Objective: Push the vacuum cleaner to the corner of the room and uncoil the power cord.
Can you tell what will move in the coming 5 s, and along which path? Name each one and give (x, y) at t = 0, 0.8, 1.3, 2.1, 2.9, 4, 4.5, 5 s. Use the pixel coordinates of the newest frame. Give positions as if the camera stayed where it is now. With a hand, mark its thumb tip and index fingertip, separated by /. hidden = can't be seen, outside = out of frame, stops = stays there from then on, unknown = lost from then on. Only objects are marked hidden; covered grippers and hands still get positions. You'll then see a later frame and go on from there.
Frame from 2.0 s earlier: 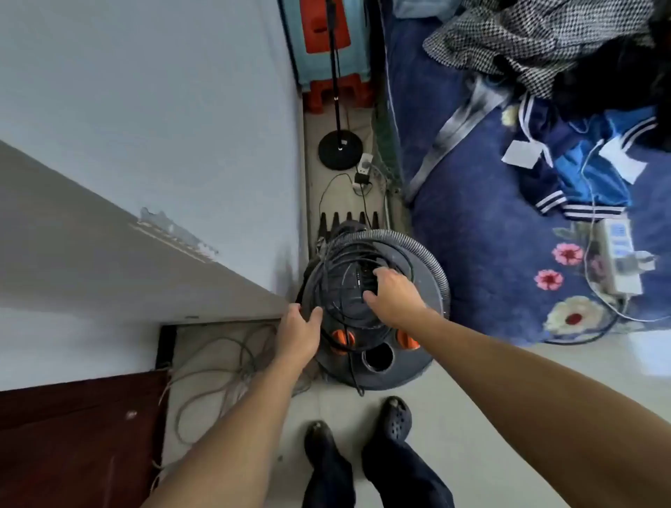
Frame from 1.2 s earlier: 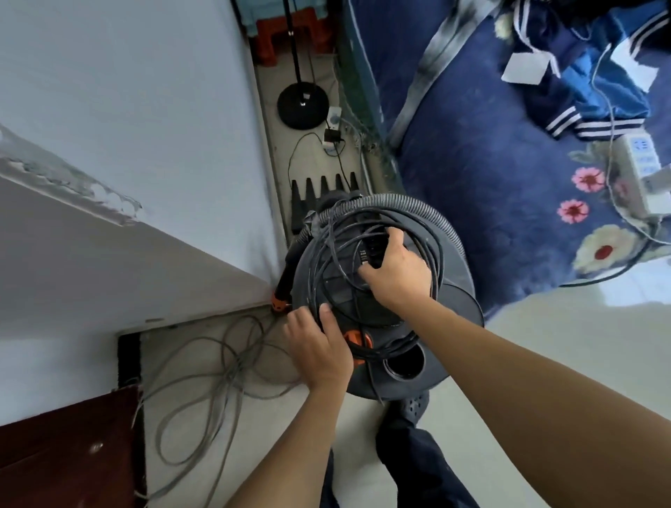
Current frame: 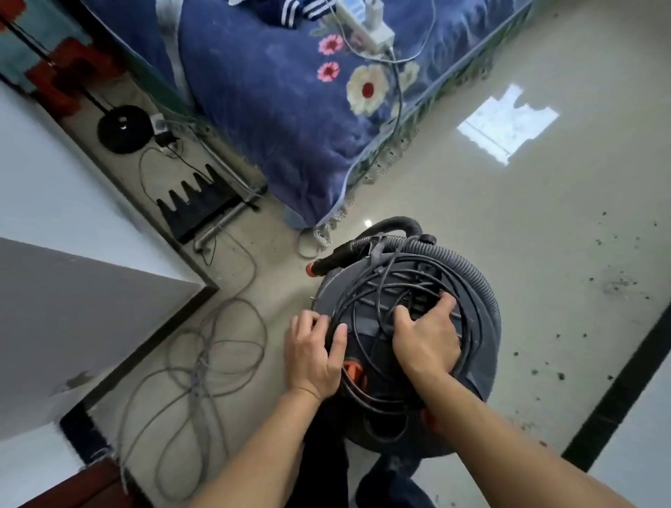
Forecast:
gray canister vacuum cleaner: (404, 346) (482, 200) (531, 127) (594, 37) outside stops
black power cord with plug: (404, 330) (499, 155) (562, 64) outside outside outside outside outside
gray ribbed vacuum hose: (435, 251) (545, 107) (611, 30) outside outside outside stops
orange control knob: (428, 421) (513, 226) (565, 132) hidden outside outside stops
orange control knob: (354, 375) (452, 179) (516, 83) outside outside outside stops
left hand: (338, 324)/(330, 334) (456, 128)/(438, 150) (525, 32)/(497, 68) outside outside outside outside outside
right hand: (405, 302)/(442, 295) (516, 127)/(545, 130) (580, 43)/(603, 50) outside outside outside outside outside

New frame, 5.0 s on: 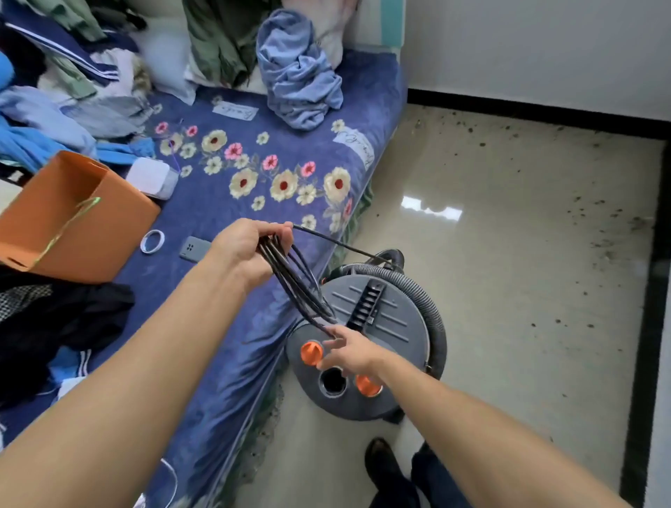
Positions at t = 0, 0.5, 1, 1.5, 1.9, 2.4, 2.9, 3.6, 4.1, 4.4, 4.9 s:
black power cord with plug: (299, 283) (259, 303) (279, 284) (343, 233) (410, 176) (542, 77) (544, 18) (560, 4) outside outside outside
left hand: (280, 230)/(277, 224) (230, 265)/(228, 252) (230, 261)/(226, 243) (258, 219)/(260, 205) (358, 166)/(361, 137) (462, 63)/(434, 33) (453, 36)/(463, 28) outside outside outside outside
right hand: (319, 367)/(318, 334) (286, 345)/(290, 353) (319, 304)/(319, 304) (508, 258)/(505, 269) outside outside outside outside outside outside outside

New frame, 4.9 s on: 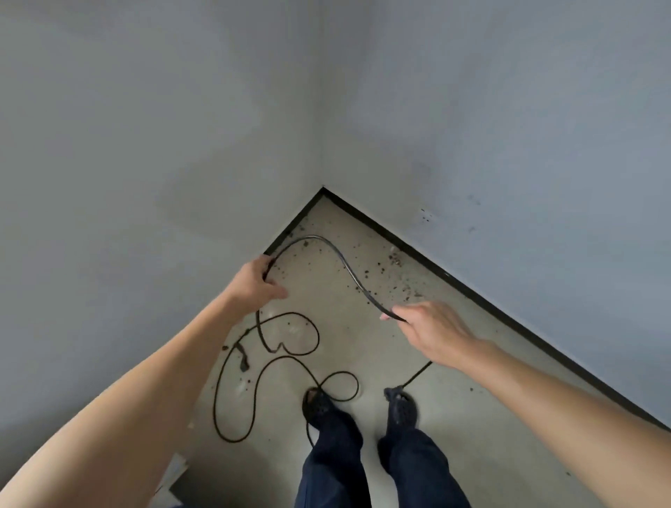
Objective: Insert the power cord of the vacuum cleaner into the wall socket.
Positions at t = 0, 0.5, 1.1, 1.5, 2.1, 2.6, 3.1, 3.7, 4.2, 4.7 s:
black power cord with plug: (294, 330) (323, 312) (322, 313) (335, 299) (338, 303) (335, 301) (335, 301) (327, 306) (324, 330) (319, 381)
left hand: (285, 295)/(275, 266) (375, 245)/(343, 263) (289, 244)/(294, 260) (351, 280)/(354, 283) (359, 283)/(363, 281) (357, 281)/(361, 279) (356, 280)/(360, 277) (346, 285)/(345, 280) (351, 332)/(348, 328) (322, 488)/(331, 507)
right hand: (399, 317)/(388, 321) (477, 285)/(472, 287) (487, 272)/(480, 269) (422, 240)/(422, 244) (421, 228)/(418, 229) (421, 228)/(418, 229) (421, 225)/(422, 227) (424, 227)/(426, 231) (363, 304)/(368, 306) (396, 316)/(395, 311)

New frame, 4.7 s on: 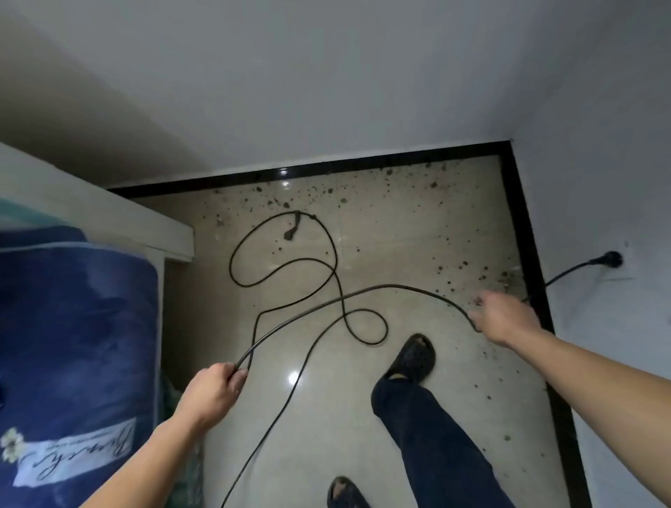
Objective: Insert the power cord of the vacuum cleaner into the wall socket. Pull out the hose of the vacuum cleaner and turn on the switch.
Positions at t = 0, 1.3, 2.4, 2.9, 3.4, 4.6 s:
black power cord with plug: (330, 299) (310, 375) stops
left hand: (244, 369)/(235, 391) outside outside outside outside unknown
right hand: (471, 311)/(474, 306) outside outside outside outside unknown

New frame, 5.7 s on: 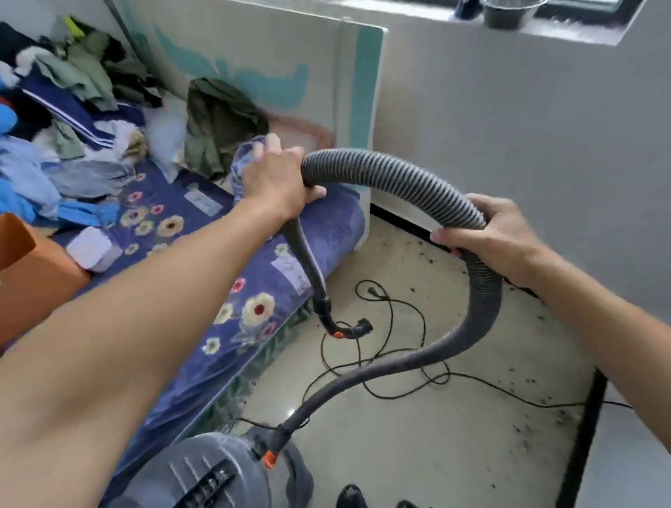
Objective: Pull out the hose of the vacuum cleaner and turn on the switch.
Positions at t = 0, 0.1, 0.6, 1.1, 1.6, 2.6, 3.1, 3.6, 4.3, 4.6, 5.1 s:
gray ribbed vacuum hose: (419, 186) (421, 213) (390, 300) (325, 244) (424, 244) (453, 330) (445, 331) (396, 342) stops
left hand: (324, 188)/(296, 169) (336, 215)/(316, 209) (396, 203)/(393, 198) (408, 173)/(410, 168) (385, 173)/(366, 173) (372, 417)/(363, 396) (355, 399)/(348, 397) (291, 405)/(288, 402) outside outside outside
right hand: (433, 240)/(443, 226) (422, 252)/(433, 240) (449, 279)/(446, 300) (418, 186)/(417, 173) (423, 173)/(418, 203) (439, 288)/(446, 293) (421, 333)/(424, 327) (386, 369)/(389, 362) (218, 475)/(220, 444) outside/(201, 490) outside

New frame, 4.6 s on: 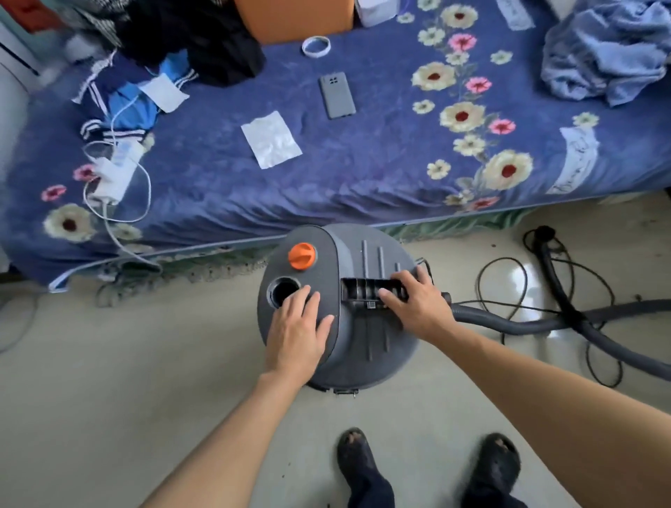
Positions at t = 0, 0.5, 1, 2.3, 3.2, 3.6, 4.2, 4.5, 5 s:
orange control knob: (302, 256) (302, 256) (302, 256) (302, 256) (302, 256) (302, 256) (281, 261) (278, 260) (270, 259)
left hand: (330, 320)/(315, 307) (245, 321)/(235, 344) (243, 324)/(236, 338) (246, 257)/(240, 272) (248, 331)/(240, 351) (254, 290)/(234, 310) (270, 259)/(266, 268) (270, 256)/(264, 269) (257, 351)/(234, 349)
right hand: (378, 293)/(389, 283) (317, 314)/(337, 294) stops

